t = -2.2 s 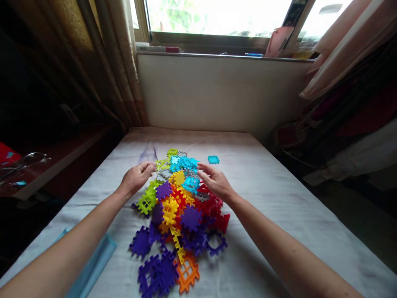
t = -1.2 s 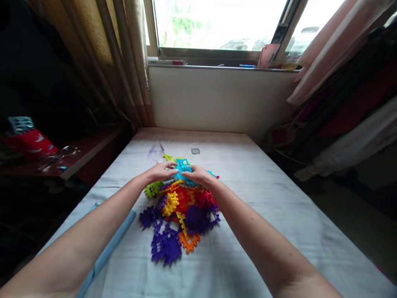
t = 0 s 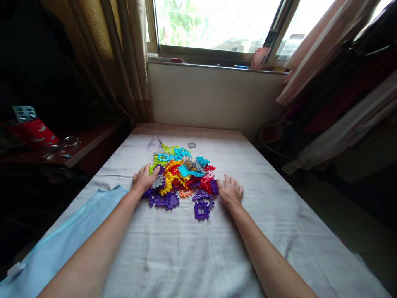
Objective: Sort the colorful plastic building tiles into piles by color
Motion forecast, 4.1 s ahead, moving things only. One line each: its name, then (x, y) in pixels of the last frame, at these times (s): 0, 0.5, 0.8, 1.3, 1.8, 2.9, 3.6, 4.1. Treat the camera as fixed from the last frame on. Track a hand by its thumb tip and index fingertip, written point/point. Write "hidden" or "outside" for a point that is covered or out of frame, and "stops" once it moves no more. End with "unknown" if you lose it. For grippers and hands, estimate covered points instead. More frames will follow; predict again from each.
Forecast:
heap of colorful plastic tiles: (181, 176) (177, 181) (177, 183) (180, 188) (180, 180) stops
purple triangular tile: hidden hidden hidden hidden (201, 199) (231, 187) (231, 186) hidden
purple square cutout tile: hidden hidden hidden (198, 209) (198, 209) (198, 209) (199, 207) (232, 187)
left hand: (159, 169)/(152, 164) (171, 189)/(163, 176) (168, 198)/(155, 180) (158, 187)/(152, 174) (152, 180)/(149, 173) (153, 183)/(152, 175) stops
right hand: (217, 179)/(221, 173) (178, 161)/(179, 156) (199, 186)/(201, 176) (204, 188)/(201, 182) (200, 202)/(199, 195) (238, 185)/(237, 184) (198, 217)/(200, 203) (232, 191)/(236, 188)

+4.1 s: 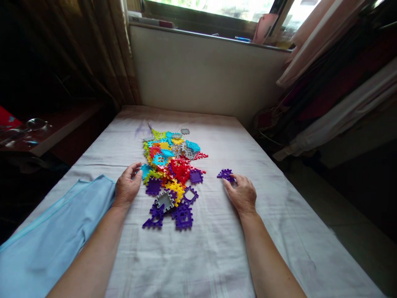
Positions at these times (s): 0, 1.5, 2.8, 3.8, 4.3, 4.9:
purple window tile: (183, 218) (187, 195) (228, 178) hidden hidden hidden
solid purple square tile: hidden (176, 202) (177, 202) (199, 184) (226, 178) (226, 179)
right hand: (225, 178)/(229, 175) (187, 203)/(188, 186) (179, 207)/(181, 191) (201, 192)/(205, 182) (225, 182)/(229, 177) (156, 218)/(160, 205)

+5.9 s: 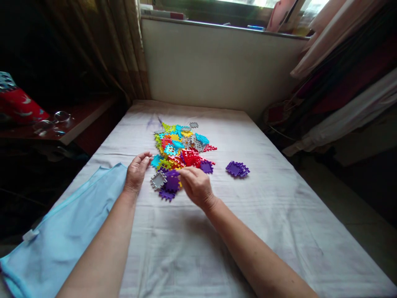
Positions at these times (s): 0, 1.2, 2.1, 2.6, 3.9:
solid purple square tile: (172, 180) (170, 183) (212, 171) (238, 170) (241, 171)
solid purple square tile: (167, 194) (167, 194) (167, 194) (167, 194) (175, 192)
gray square tile: (158, 181) (159, 186) hidden hidden (142, 193)
left hand: (149, 158)/(149, 153) (167, 188)/(165, 175) (155, 182)/(159, 180) (172, 196)/(165, 184) (169, 185)/(169, 191)
right hand: (180, 177)/(175, 174) (190, 187)/(187, 177) (218, 172)/(213, 166) (248, 172)/(245, 167) (203, 190)/(199, 181)

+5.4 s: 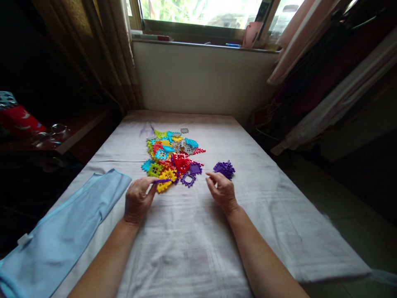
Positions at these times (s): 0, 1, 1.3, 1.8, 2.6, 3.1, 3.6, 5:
solid purple square tile: (161, 181) (233, 174) (233, 179) (235, 181) hidden hidden hidden hidden
purple round-hole tile: (188, 180) (188, 180) (188, 180) (188, 179) (234, 176) (236, 179) (236, 179) hidden
purple open frame tile: hidden hidden hidden hidden (173, 178) (172, 180) (176, 185) (227, 171)
left hand: (156, 183)/(157, 180) (168, 190)/(173, 183) (159, 188)/(162, 180) (168, 192)/(170, 179) (157, 188)/(157, 184) (152, 187)/(153, 182) stops
right hand: (208, 178)/(205, 174) (239, 171)/(237, 170) (238, 171)/(236, 168) (188, 187)/(188, 183) (230, 172)/(231, 171) (177, 187)/(175, 180) (178, 188)/(178, 188) (191, 174)/(195, 174)

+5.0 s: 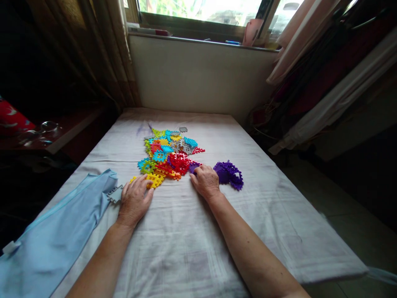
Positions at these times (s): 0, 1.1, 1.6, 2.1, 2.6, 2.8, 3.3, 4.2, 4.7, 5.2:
solid purple square tile: (194, 167) (225, 165) (225, 164) (225, 164) (225, 164) hidden hidden hidden hidden hidden
purple window tile: hidden hidden hidden (170, 157) (184, 156) (207, 157) (217, 165) hidden hidden hidden
bunch of purple tiles: (228, 175) (228, 175) (228, 175) (228, 175) (228, 175) (228, 175) (221, 168) (222, 137) (224, 130) (225, 131)
red round-hole tile: hidden hidden hidden hidden (186, 167) (193, 178) stops
left hand: (150, 188)/(152, 184) (151, 188)/(152, 184) (151, 188)/(151, 184) (151, 188)/(151, 184) (150, 188)/(151, 184) (151, 188)/(152, 184) (150, 188)/(151, 183) (155, 177)/(154, 172) (157, 174)/(155, 168) (157, 172)/(156, 163)
right hand: (190, 174)/(194, 174) (233, 161)/(232, 165) (200, 160)/(198, 161) (169, 162)/(172, 161) (191, 155)/(189, 158) (214, 156)/(212, 159) (216, 172)/(220, 159) (217, 137)/(219, 134) (217, 127)/(221, 126) (205, 140)/(203, 138)

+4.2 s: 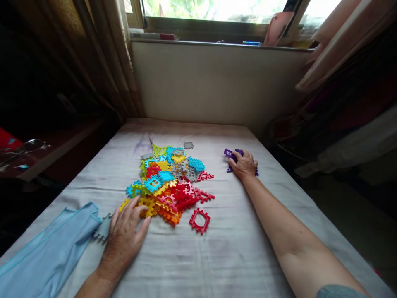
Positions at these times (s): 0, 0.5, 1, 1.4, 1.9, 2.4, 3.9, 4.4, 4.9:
heap of colorful plastic tiles: (169, 184) (169, 184) (169, 184) (167, 182) (164, 179) (162, 178) (162, 182) (163, 186) (163, 189)
bunch of purple tiles: (238, 161) (239, 148) (242, 151) stops
red round-hole tile: (200, 220) (200, 220) (200, 220) (200, 220) (200, 220) (200, 220) (200, 220) (200, 220) (190, 226)
red triangular tile: (205, 196) (205, 196) (205, 196) (194, 198) (192, 226) (198, 235) (198, 235) (198, 235) hidden
left hand: (147, 217)/(147, 208) (150, 211)/(149, 202) (151, 209)/(150, 196) (151, 211)/(154, 199) (168, 212)/(168, 196) (145, 193)/(135, 179) (157, 197)/(158, 191) (163, 222)/(168, 213) (126, 213)/(126, 201)
right hand: (231, 157)/(233, 153) (231, 143)/(235, 141) (215, 163)/(213, 158) (192, 197)/(189, 190) (199, 207)/(192, 200) (203, 191)/(201, 181) (175, 197)/(175, 183) (208, 211)/(204, 210) (191, 239)/(192, 225)

